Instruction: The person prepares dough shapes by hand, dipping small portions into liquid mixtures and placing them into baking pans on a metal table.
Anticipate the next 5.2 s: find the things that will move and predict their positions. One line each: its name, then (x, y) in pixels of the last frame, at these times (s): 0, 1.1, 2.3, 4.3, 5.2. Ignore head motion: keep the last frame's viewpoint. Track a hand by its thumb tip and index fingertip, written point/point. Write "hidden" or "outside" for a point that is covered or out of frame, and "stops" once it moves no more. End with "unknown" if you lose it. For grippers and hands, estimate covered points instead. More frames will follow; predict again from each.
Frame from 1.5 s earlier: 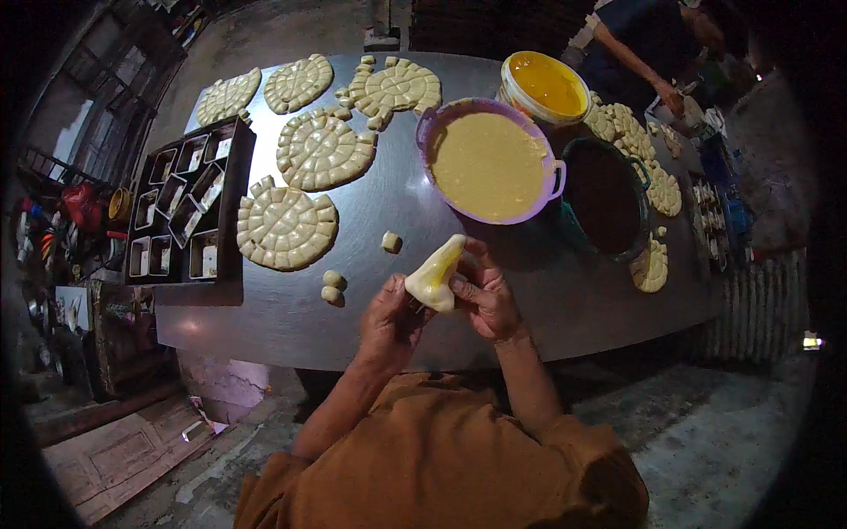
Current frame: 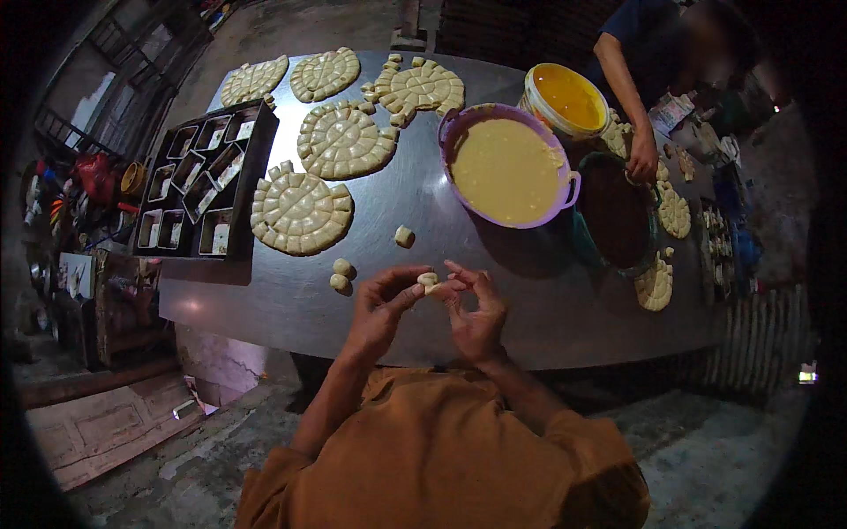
small dough piece with yellow filling: (427, 280) (414, 308) (359, 272) stops
small dough piece with chocolate filling: (404, 237) (404, 237) (404, 237) (619, 246) (600, 257)
left hand: (422, 288)/(423, 269) (409, 309)/(415, 302) (288, 298)/(283, 277) (485, 299)/(487, 298) (487, 302)/(488, 301)
right hand: (437, 290)/(445, 274) (421, 308)/(422, 290) (371, 284)/(365, 271) (623, 253)/(618, 245) (605, 261)/(597, 253)

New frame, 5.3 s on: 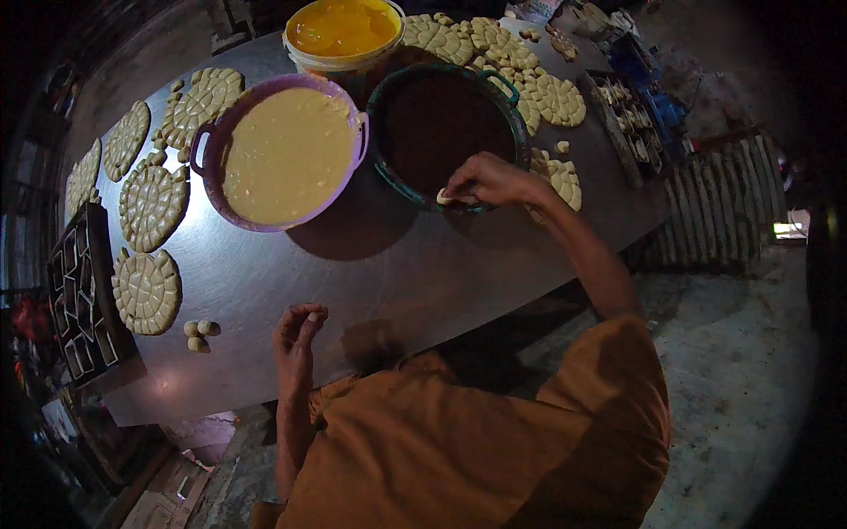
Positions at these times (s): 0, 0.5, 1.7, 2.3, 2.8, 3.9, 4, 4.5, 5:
small dough piece with chocolate filling: (449, 197) (453, 204) (229, 331) (241, 365) (245, 347) (245, 337) (246, 341) (244, 343) (245, 359)
left hand: (314, 314)/(317, 312) (345, 306)/(353, 302) (233, 342)/(225, 326) (234, 368)/(242, 354) (235, 333)/(249, 321) (234, 327)/(248, 320) (232, 329)/(247, 322) (243, 342)/(250, 330) (247, 359)/(251, 351)
right hand: (458, 200)/(444, 196) (462, 213)/(440, 181) (264, 351)/(244, 343) (257, 360)/(243, 350) (250, 355)/(227, 337) (251, 345)/(236, 332) (251, 351)/(233, 339) (252, 347)/(244, 344) (247, 355)/(244, 349)

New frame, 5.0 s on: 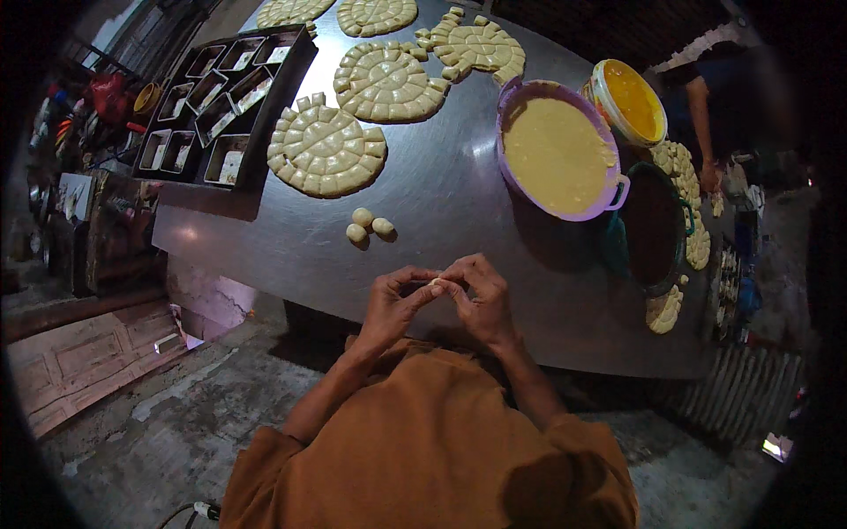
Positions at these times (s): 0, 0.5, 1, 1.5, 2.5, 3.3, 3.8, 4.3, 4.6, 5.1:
small dough piece with chocolate filling: (435, 284) (406, 281) (383, 272) (384, 244) hidden hidden hidden (240, 169) stops
small round dough ball: (363, 217) (363, 217) (363, 217) (363, 217) (364, 220) (274, 179) (229, 159) stops
small round dough ball: (356, 233) (356, 233) (356, 233) (356, 233) (362, 234) (272, 191) (226, 169) stops
double-segment dough chunk: hidden hidden hidden hidden hidden hidden (379, 144) (389, 144) (450, 170) (449, 169)
left hand: (438, 285)/(441, 280) (398, 270)/(404, 272) (377, 273)/(368, 228) (332, 236)/(325, 206) (276, 242)/(277, 233) (282, 247)/(281, 239) (278, 248)/(279, 239) (315, 228)/(315, 217) (363, 197)/(361, 179) (353, 196)/(351, 182)
right hand: (443, 282)/(447, 276) (413, 279)/(412, 275) (389, 273)/(390, 259) (389, 254)/(388, 238) (355, 234)/(373, 214) (223, 167)/(228, 147) (232, 156)/(236, 141) (396, 148)/(405, 137) (449, 172)/(465, 168) (383, 184)/(377, 172)

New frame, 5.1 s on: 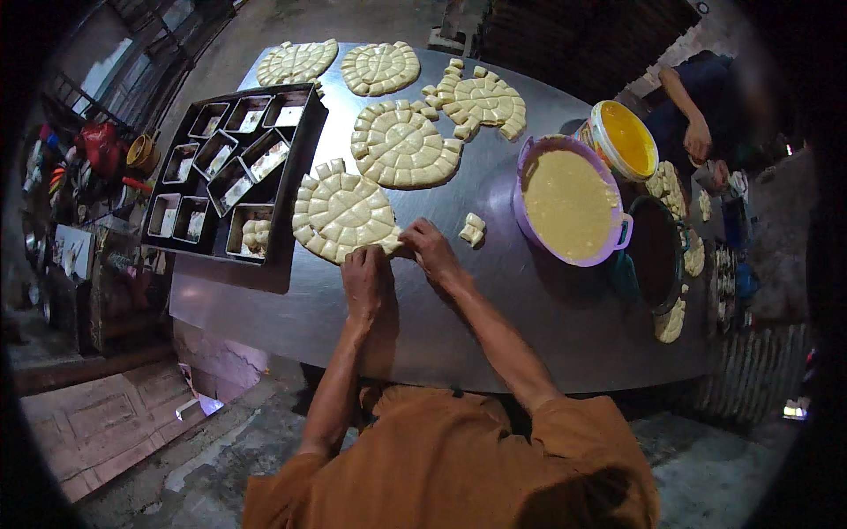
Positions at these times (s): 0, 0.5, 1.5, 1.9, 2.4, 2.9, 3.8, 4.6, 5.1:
small dough piece with custard filling: (393, 242) (478, 297) (533, 310) (512, 307) (565, 270) (607, 237) (580, 255) (560, 271) (543, 289)
small pale dough piece: (379, 247) (462, 296) (438, 255) stops
left hand: (379, 263)/(377, 249) (443, 301)/(442, 281) (467, 282)/(458, 256) (485, 277)/(487, 265) (557, 351)/(551, 339) (525, 328)/(527, 321) (475, 316)/(477, 313) (538, 287)/(545, 283) (515, 285)/(522, 283)
right hand: (408, 249)/(402, 238) (484, 313)/(492, 281) (534, 322)/(527, 299) (503, 315)/(509, 297) (537, 358)/(526, 341) (606, 261)/(600, 244) (582, 260)/(574, 253) (569, 282)/(561, 239) (549, 298)/(553, 268)

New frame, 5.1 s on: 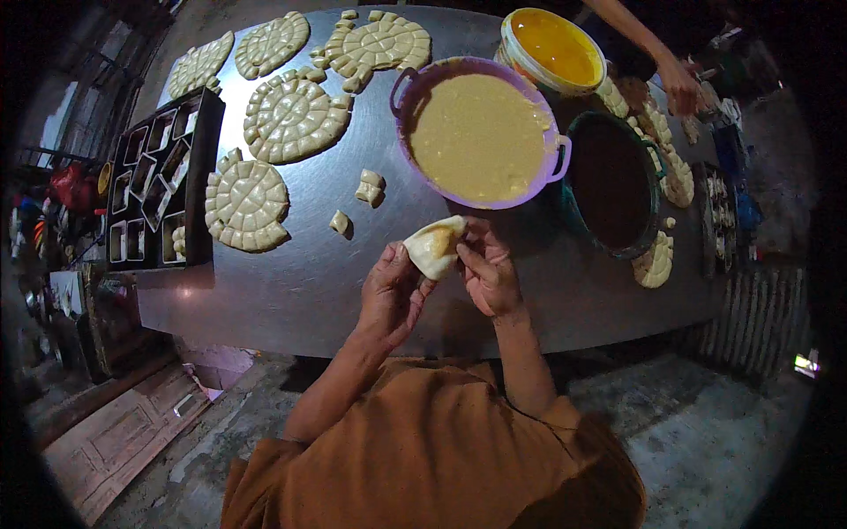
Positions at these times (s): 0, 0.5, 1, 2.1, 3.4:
small dough piece with custard filling: (435, 247) (416, 250) (427, 270) (408, 257) (397, 288)
left hand: (399, 247)/(413, 242) (412, 256)/(401, 235) (407, 262)/(398, 224) (404, 272)/(406, 247) (397, 296)/(395, 285)
right hand: (457, 255)/(458, 218) (444, 272)/(423, 258) (441, 277)/(438, 255) (415, 257)/(415, 246) (399, 287)/(396, 279)

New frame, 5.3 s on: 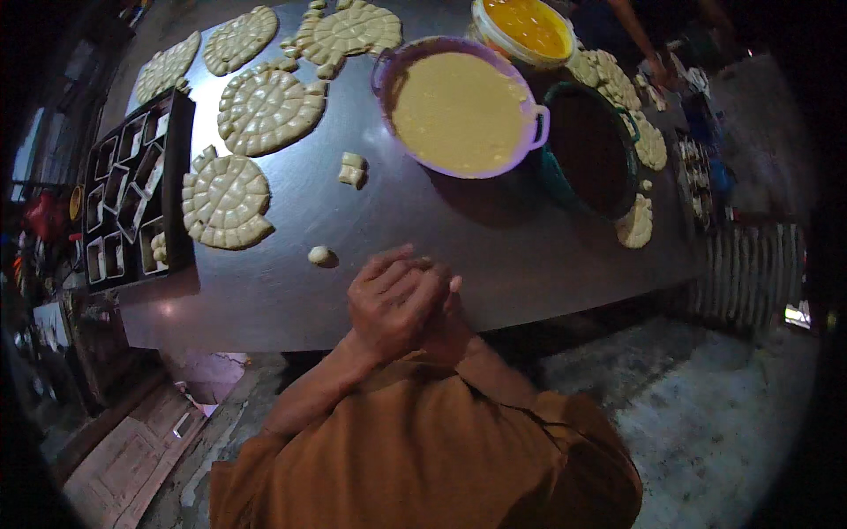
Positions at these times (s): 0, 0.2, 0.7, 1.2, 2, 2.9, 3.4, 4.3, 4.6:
small pale dough piece: hidden hidden (614, 214) (583, 196) (535, 224) (394, 233) (406, 268) (385, 247) (379, 247)
left hand: (437, 279)/(435, 274) (513, 313)/(488, 306) (442, 254)/(445, 249) (437, 261)/(438, 260) (511, 244)/(521, 238) (402, 245)/(384, 229) (397, 270)/(401, 257) (379, 255)/(384, 233) (389, 254)/(384, 229)
right hand: (407, 291)/(394, 276) (457, 326)/(443, 301) (617, 215)/(609, 206) (595, 202)/(578, 190) (543, 236)/(529, 192) (423, 264)/(410, 250) (422, 264)/(416, 247) (404, 251)/(401, 235) (398, 246)/(402, 238)

